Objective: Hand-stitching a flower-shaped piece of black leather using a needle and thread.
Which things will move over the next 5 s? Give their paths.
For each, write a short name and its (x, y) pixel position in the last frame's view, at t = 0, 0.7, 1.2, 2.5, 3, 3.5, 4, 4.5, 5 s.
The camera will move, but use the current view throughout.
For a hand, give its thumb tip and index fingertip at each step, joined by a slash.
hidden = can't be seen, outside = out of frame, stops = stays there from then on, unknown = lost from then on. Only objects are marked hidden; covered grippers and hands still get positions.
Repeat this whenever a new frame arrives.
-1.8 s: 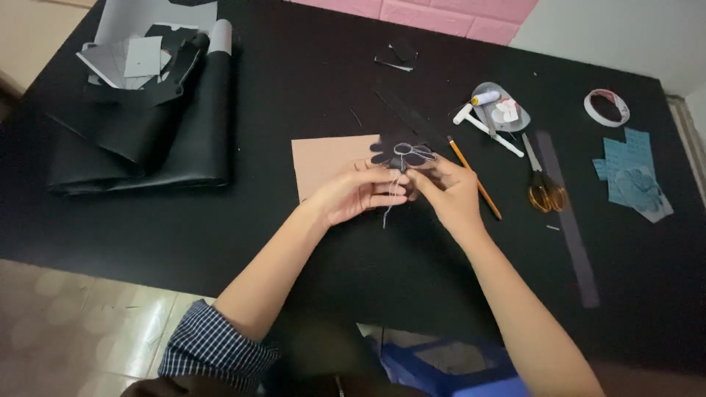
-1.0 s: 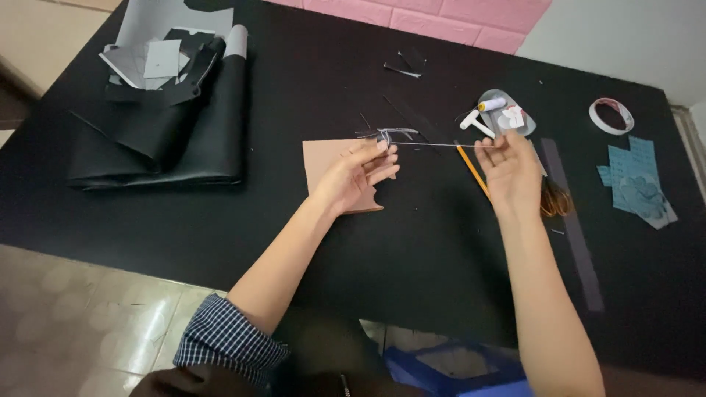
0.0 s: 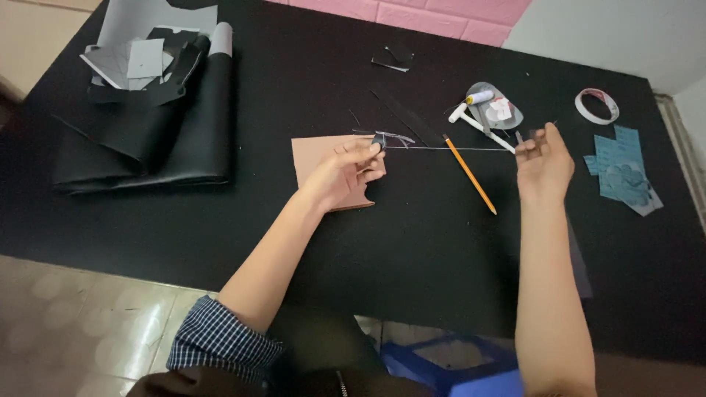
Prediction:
black leather flower: (383, 138) (384, 159) (370, 137) (396, 147) (399, 150) (398, 151) (399, 148) (402, 157) (386, 143)
needle with white thread: (494, 149) (498, 152) (502, 154) (405, 157) (406, 158) (406, 163) (408, 167) (408, 168) (407, 158)
left hand: (379, 147)/(380, 145) (380, 165)/(383, 174) (376, 148)/(379, 152) (393, 157)/(397, 157) (395, 158)/(398, 160) (397, 163)/(396, 162) (399, 167)/(404, 169) (401, 173)/(408, 177) (390, 157)/(387, 156)
right hand: (548, 125)/(547, 132) (564, 124)/(566, 131) (570, 116)/(573, 120) (415, 161)/(407, 159) (417, 159)/(409, 161) (415, 163)/(411, 165) (413, 168)/(411, 169) (411, 171)/(413, 168) (420, 154)/(422, 155)

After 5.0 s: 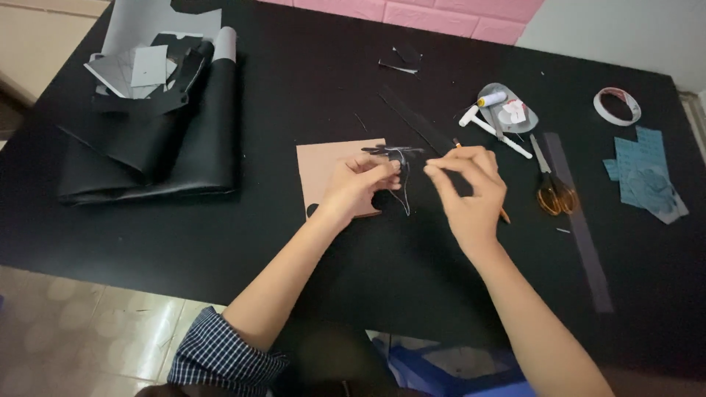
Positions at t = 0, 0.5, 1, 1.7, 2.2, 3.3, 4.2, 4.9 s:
black leather flower: (393, 152) (375, 152) (311, 128) (396, 150) (397, 151) (397, 153) (405, 158) (409, 169)
needle with white thread: (415, 170) (413, 172) (438, 172) (410, 171) (410, 174) (412, 175) (415, 176) (418, 177)
left hand: (397, 167)/(394, 165) (384, 165)/(383, 163) (326, 137)/(323, 138) (402, 168)/(398, 159) (408, 169)/(403, 163) (407, 170)/(402, 163) (402, 178)/(406, 178) (412, 189)/(417, 183)
right hand: (428, 166)/(430, 167) (434, 173)/(432, 181) (515, 139)/(512, 135) (417, 176)/(412, 170) (418, 176)/(413, 168) (422, 178)/(412, 171) (421, 179)/(414, 174) (424, 173)/(425, 169)

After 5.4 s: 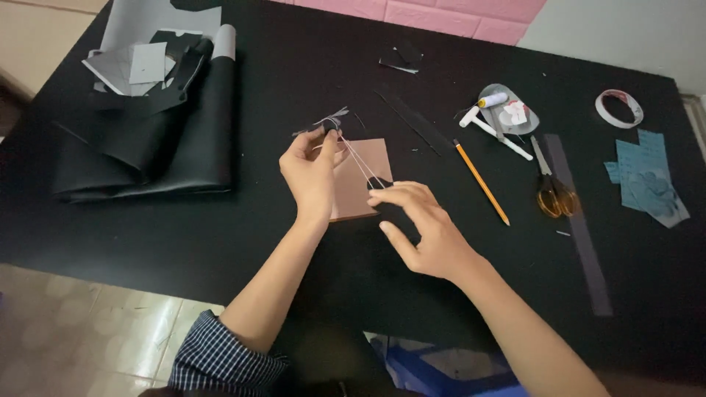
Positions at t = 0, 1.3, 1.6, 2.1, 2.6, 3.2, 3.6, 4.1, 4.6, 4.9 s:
black leather flower: (323, 124) (381, 142) (377, 140) (380, 143) (389, 152) (403, 163) (403, 164) (404, 164) (403, 165) (397, 161)
needle with white thread: (362, 165) (453, 138) (471, 131) (493, 142) (459, 171) (418, 171) (420, 171) (421, 172) (417, 175) (415, 175)
left hand: (339, 134)/(332, 125) (391, 157)/(391, 154) (386, 152)/(386, 145) (389, 155)/(390, 149) (397, 164)/(394, 159) (407, 174)/(408, 171) (409, 174)/(410, 171) (409, 174)/(409, 172) (408, 175)/(406, 172) (403, 176)/(400, 171)
right hand: (386, 224)/(373, 199) (471, 149)/(471, 152) (517, 137)/(524, 145) (553, 143)/(554, 135) (484, 138)/(486, 135) (429, 167)/(426, 171) (430, 166)/(428, 171) (432, 167)/(427, 171) (423, 173)/(418, 175) (427, 173)/(424, 176)

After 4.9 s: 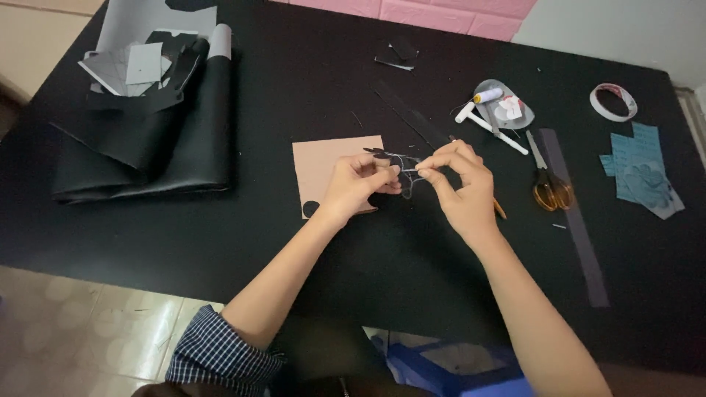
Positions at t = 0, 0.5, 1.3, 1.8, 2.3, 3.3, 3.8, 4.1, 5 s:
black leather flower: (393, 157) (379, 145) (390, 151) (397, 148) (400, 151) (405, 153) (401, 153) (397, 153) (407, 153)
needle with white thread: (410, 170) (480, 154) (501, 147) (412, 169) (409, 169) (414, 176) (412, 175) (407, 172) (416, 177)
left hand: (399, 172)/(396, 166) (385, 155)/(383, 152) (391, 161)/(394, 165) (394, 154)/(397, 157) (402, 159)/(406, 161) (406, 171)/(407, 176) (406, 169)/(407, 173) (403, 166)/(400, 169) (407, 175)/(413, 175)
right hand: (423, 167)/(419, 170) (534, 127)/(532, 128) (575, 124)/(581, 118) (417, 168)/(417, 159) (414, 170)/(411, 166) (417, 171)/(415, 173) (414, 175)/(412, 179) (411, 171)/(408, 172) (415, 174)/(418, 179)

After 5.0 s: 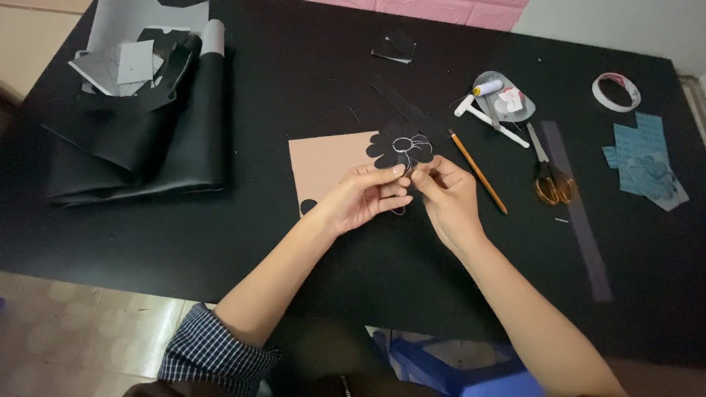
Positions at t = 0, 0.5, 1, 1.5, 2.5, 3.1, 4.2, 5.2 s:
black leather flower: (400, 148) (391, 151) (362, 141) (309, 119) (386, 140) (387, 143) (388, 148) (399, 149)
needle with white thread: (410, 172) (408, 163) (412, 157) (442, 149) (404, 166) (405, 167) (407, 167) (404, 174)
left hand: (402, 170)/(408, 171) (399, 163)/(397, 165) (376, 152)/(371, 151) (326, 124)/(324, 128) (402, 155)/(398, 151) (400, 159)/(399, 150) (403, 164)/(403, 163) (403, 170)/(407, 169)
right hand: (409, 170)/(412, 174) (412, 160)/(415, 158) (433, 150)/(427, 156) (534, 113)/(529, 109) (408, 170)/(404, 161) (413, 169)/(404, 162) (416, 166)/(412, 160) (409, 172)/(406, 164)

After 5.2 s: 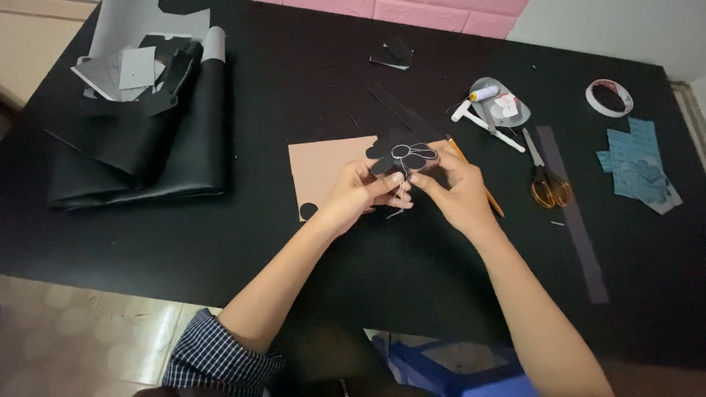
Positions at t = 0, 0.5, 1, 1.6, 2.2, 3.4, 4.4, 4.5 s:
black leather flower: (400, 153) (386, 146) (384, 144) (385, 143) (393, 148) (401, 157) stops
needle with white thread: (406, 179) (458, 128) (490, 134) (522, 137) (404, 166) (409, 171) stops
left hand: (405, 174)/(408, 174) (395, 161)/(396, 161) (394, 159)/(394, 157) (391, 157)/(389, 149) (396, 158)/(398, 159) (402, 167)/(405, 167) stops
right hand: (410, 177)/(408, 168) (476, 133)/(477, 134) (526, 135)/(540, 136) (543, 123)/(544, 124) (413, 169)/(408, 164) (419, 167)/(412, 167) (414, 172)/(411, 175) (413, 172)/(409, 176)

